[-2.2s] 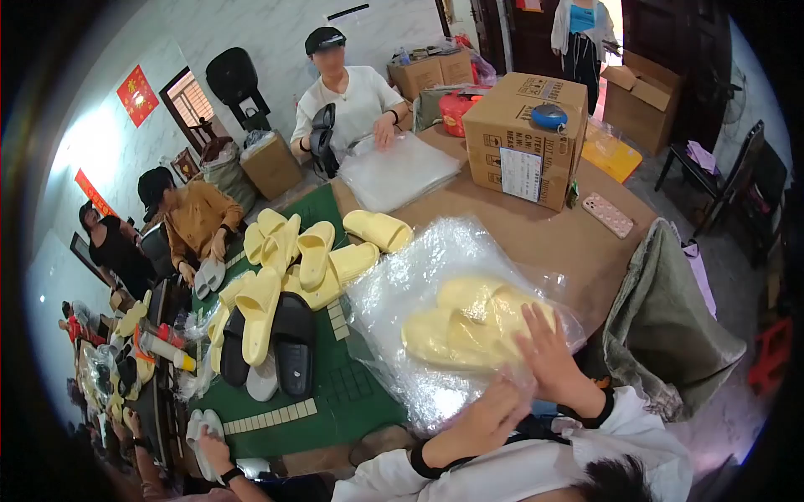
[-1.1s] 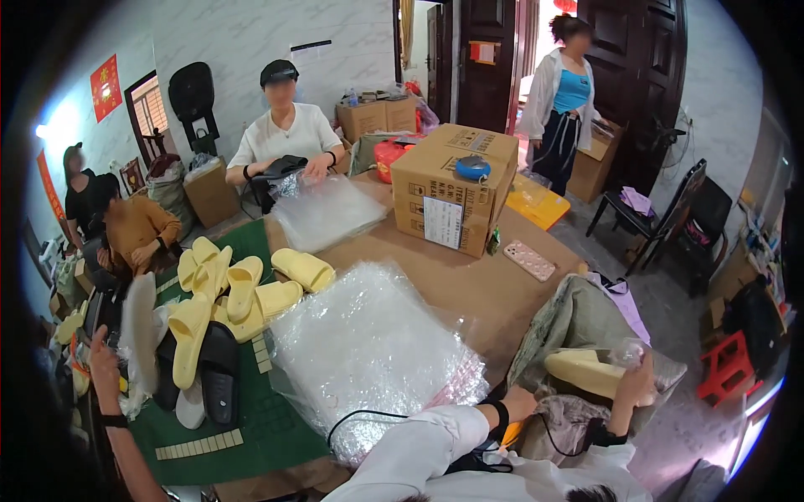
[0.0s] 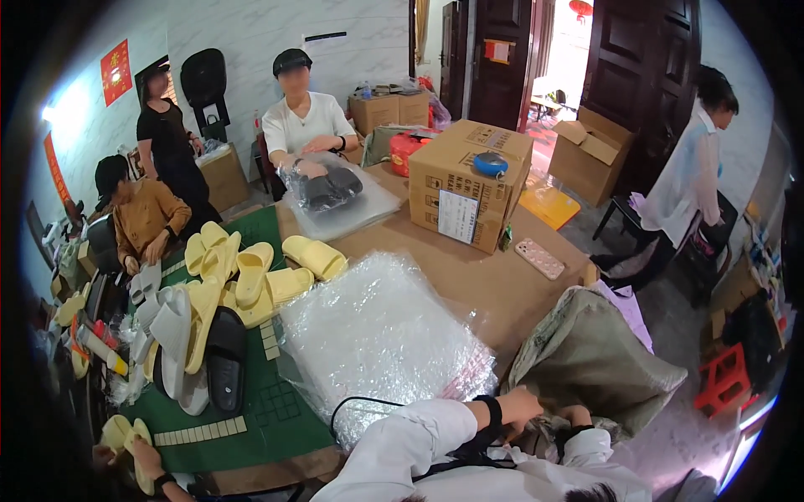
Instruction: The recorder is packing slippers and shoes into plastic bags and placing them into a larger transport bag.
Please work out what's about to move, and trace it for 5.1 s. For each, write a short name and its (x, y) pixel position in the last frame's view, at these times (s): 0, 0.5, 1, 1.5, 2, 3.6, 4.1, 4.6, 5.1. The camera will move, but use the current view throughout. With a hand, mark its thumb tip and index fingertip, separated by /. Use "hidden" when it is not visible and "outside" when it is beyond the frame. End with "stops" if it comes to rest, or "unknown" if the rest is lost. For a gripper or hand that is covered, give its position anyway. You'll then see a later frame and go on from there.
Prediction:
light gray slipper: (171, 334) (171, 334) (171, 334) (164, 329) (155, 337) (338, 356) (366, 368) (406, 386) (399, 360)
light gray slipper: (183, 355) (183, 355) (183, 355) (172, 348) (170, 350) (402, 340) (441, 305) (445, 318) (441, 316)
left hand: (513, 430)/(532, 414) (450, 383)/(459, 347) (221, 362)/(196, 332) (190, 337)/(166, 326) (151, 339)/(138, 346) (321, 396)/(307, 360) (351, 379)/(352, 372) (375, 415)/(378, 397) (396, 430)/(410, 413)
right hand: (551, 427)/(552, 418) (498, 367)/(495, 352) (393, 415)/(386, 402) (390, 417)/(381, 401) (385, 417)/(375, 402) (396, 379)/(402, 342) (430, 365)/(448, 326) (410, 365)/(412, 355) (399, 351)/(404, 342)

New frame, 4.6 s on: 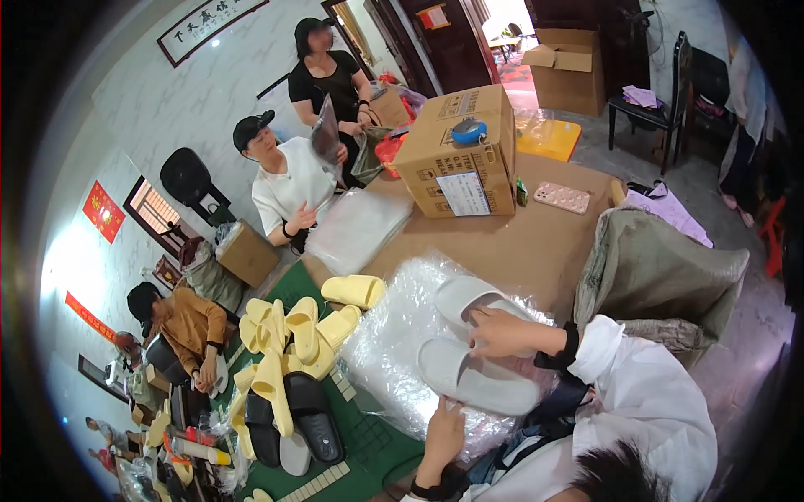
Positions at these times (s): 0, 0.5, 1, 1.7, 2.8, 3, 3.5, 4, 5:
light gray slipper: (477, 378) (463, 355) (473, 374) (546, 418) (508, 399) (510, 403) (522, 416) (504, 402) (436, 355)
light gray slipper: (480, 306) (480, 303) (466, 329) (509, 387) (497, 346) (497, 350) (496, 364) (490, 347) (463, 299)
left hand: (460, 414)/(458, 396) (484, 421)/(492, 400) (501, 422)/(500, 401) (450, 390)/(448, 392) (445, 400)/(434, 384) (439, 395)/(430, 384) (435, 398)/(431, 396) (423, 403)/(424, 388) (523, 411)/(532, 379)
right hand: (475, 355)/(475, 345) (461, 347)/(463, 335) (490, 361)/(476, 349) (572, 398)/(540, 400) (526, 387)/(514, 377) (525, 385)/(522, 378) (535, 393)/(541, 380) (521, 383)/(525, 372) (457, 354)/(454, 338)

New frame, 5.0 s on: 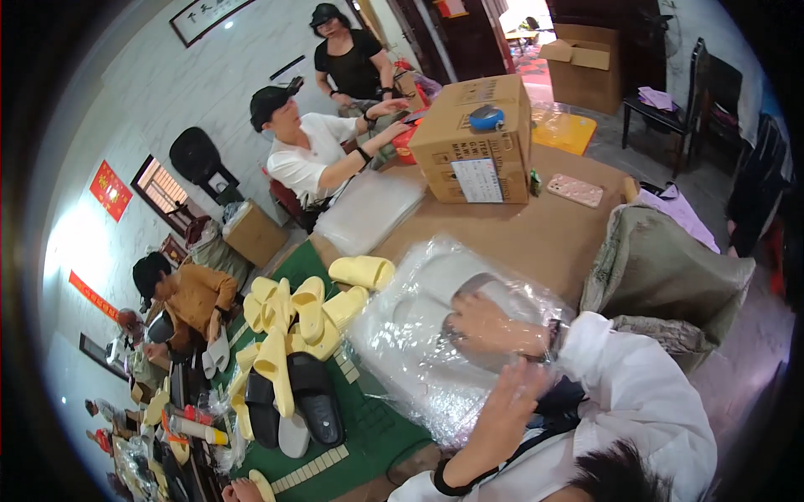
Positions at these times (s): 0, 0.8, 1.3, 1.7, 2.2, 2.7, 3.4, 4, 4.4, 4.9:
light gray slipper: (442, 341) (451, 359) (553, 284) (600, 316) (645, 321) hidden hidden hidden hidden hidden
light gray slipper: (471, 286) (485, 314) (595, 264) (669, 356) (653, 306) hidden hidden hidden hidden hidden
clear plastic bag: (452, 329) (485, 332) (582, 275) (653, 331) (651, 312) (679, 292) hidden hidden hidden hidden
large gray-green woven sack: (663, 279) (663, 279) (663, 279) (663, 279) (671, 303) (660, 309) (663, 299) (664, 289) stops
left hand: (528, 402)/(538, 370) (487, 395)/(486, 375) (584, 395)/(605, 372) (618, 369)/(623, 343) (609, 388)/(630, 376) (601, 388)/(625, 376) (611, 390)/(619, 388) (585, 419)/(607, 390) outside outside
right hand: (463, 341)/(460, 326) (493, 380)/(496, 329) (662, 261)/(647, 252) (648, 430)/(644, 420) (698, 294)/(693, 301) (693, 287)/(695, 285) (617, 357)/(620, 348) (588, 364)/(596, 360) (495, 394)/(474, 388) (488, 404)/(473, 397)

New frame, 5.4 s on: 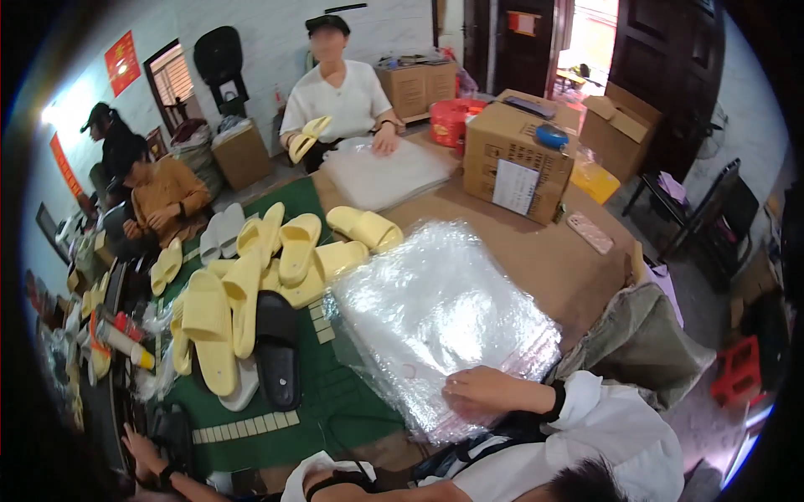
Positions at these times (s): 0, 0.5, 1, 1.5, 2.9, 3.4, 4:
yellow slipper: (209, 329) (209, 318) (210, 306) (217, 308) (487, 265) (441, 320) (433, 334)
yellow slipper: (182, 333) (182, 333) (190, 324) (192, 322) (519, 298) (470, 312) (475, 317)
left hand: outside (231, 316)/(214, 297) (232, 309)/(227, 294) (258, 313)/(239, 300) (469, 359)/(418, 277) (442, 329)/(398, 297) (404, 354)/(406, 335)
right hand: (462, 407)/(452, 392) (455, 409)/(449, 393) (452, 407)/(450, 395) (451, 406)/(448, 392) (451, 408)/(439, 391) (450, 410)/(439, 389) (477, 361)/(466, 330)

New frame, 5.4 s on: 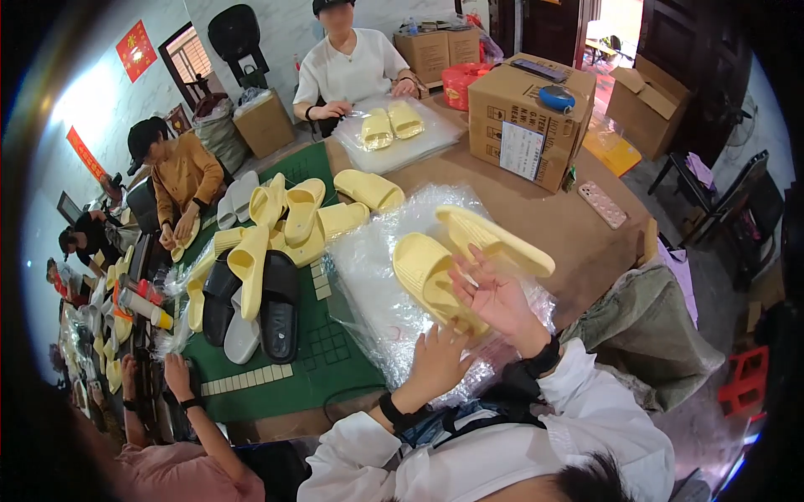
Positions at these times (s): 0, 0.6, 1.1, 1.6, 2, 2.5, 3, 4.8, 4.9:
yellow slipper: (494, 241) (499, 228) (486, 250) (492, 233) (499, 333) (507, 309) (516, 298) (565, 231) (564, 230)
yellow slipper: (436, 282) (436, 282) (444, 284) (459, 276) (510, 389) (496, 362) (485, 349) (547, 251) (548, 253)
clear plastic bag: (433, 289) (433, 289) (433, 289) (433, 289) (436, 276) (433, 276) (429, 280) (567, 250) (568, 251)
black slipper: hidden hidden hidden hidden hidden (234, 317) (234, 317) (224, 300) (221, 301)
right hand: (485, 268)/(468, 247) (493, 262)/(493, 243) (468, 275)/(464, 271) (477, 275)/(476, 256) (546, 381)/(520, 366) (521, 366)/(520, 349) (502, 356)/(511, 345) (581, 264)/(580, 252) (604, 266)/(598, 254)

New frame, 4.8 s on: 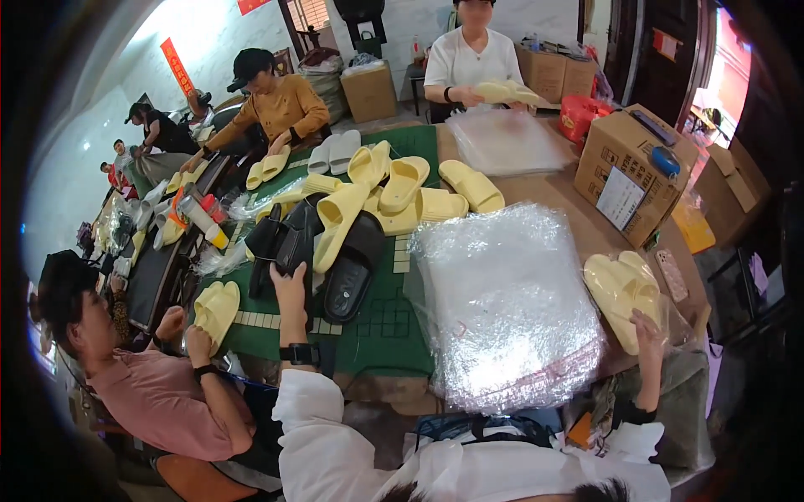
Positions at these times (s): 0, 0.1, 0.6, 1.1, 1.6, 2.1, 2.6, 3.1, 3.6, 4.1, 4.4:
black slipper: (297, 241) (292, 241) (412, 220) (540, 316) (570, 341) (561, 302) (565, 292) (567, 280) (559, 364) (558, 360) (572, 333)
black slipper: (264, 248) (261, 249) (385, 256) (486, 323) (506, 303) (507, 308) (509, 306) (519, 297) (553, 412) (549, 411) (546, 382)
left hand: (299, 266)/(267, 263) (292, 270)/(270, 270) (430, 274)/(414, 251) (521, 365)/(532, 351) (485, 355)/(491, 319) (503, 356)/(488, 323) (480, 382)/(496, 367) (486, 384)/(493, 365) (490, 366)/(493, 359) (490, 331)/(498, 320) (494, 325)/(502, 309)
right hand: (639, 322)/(641, 311) (657, 331)/(655, 318) (549, 375)/(594, 323) (534, 339)/(566, 308) (576, 345)/(609, 328) (568, 314)/(593, 285) (556, 303)/(563, 280) (532, 302)/(541, 294) (582, 413)/(562, 396) (574, 406)/(562, 399) (566, 387)/(571, 378)

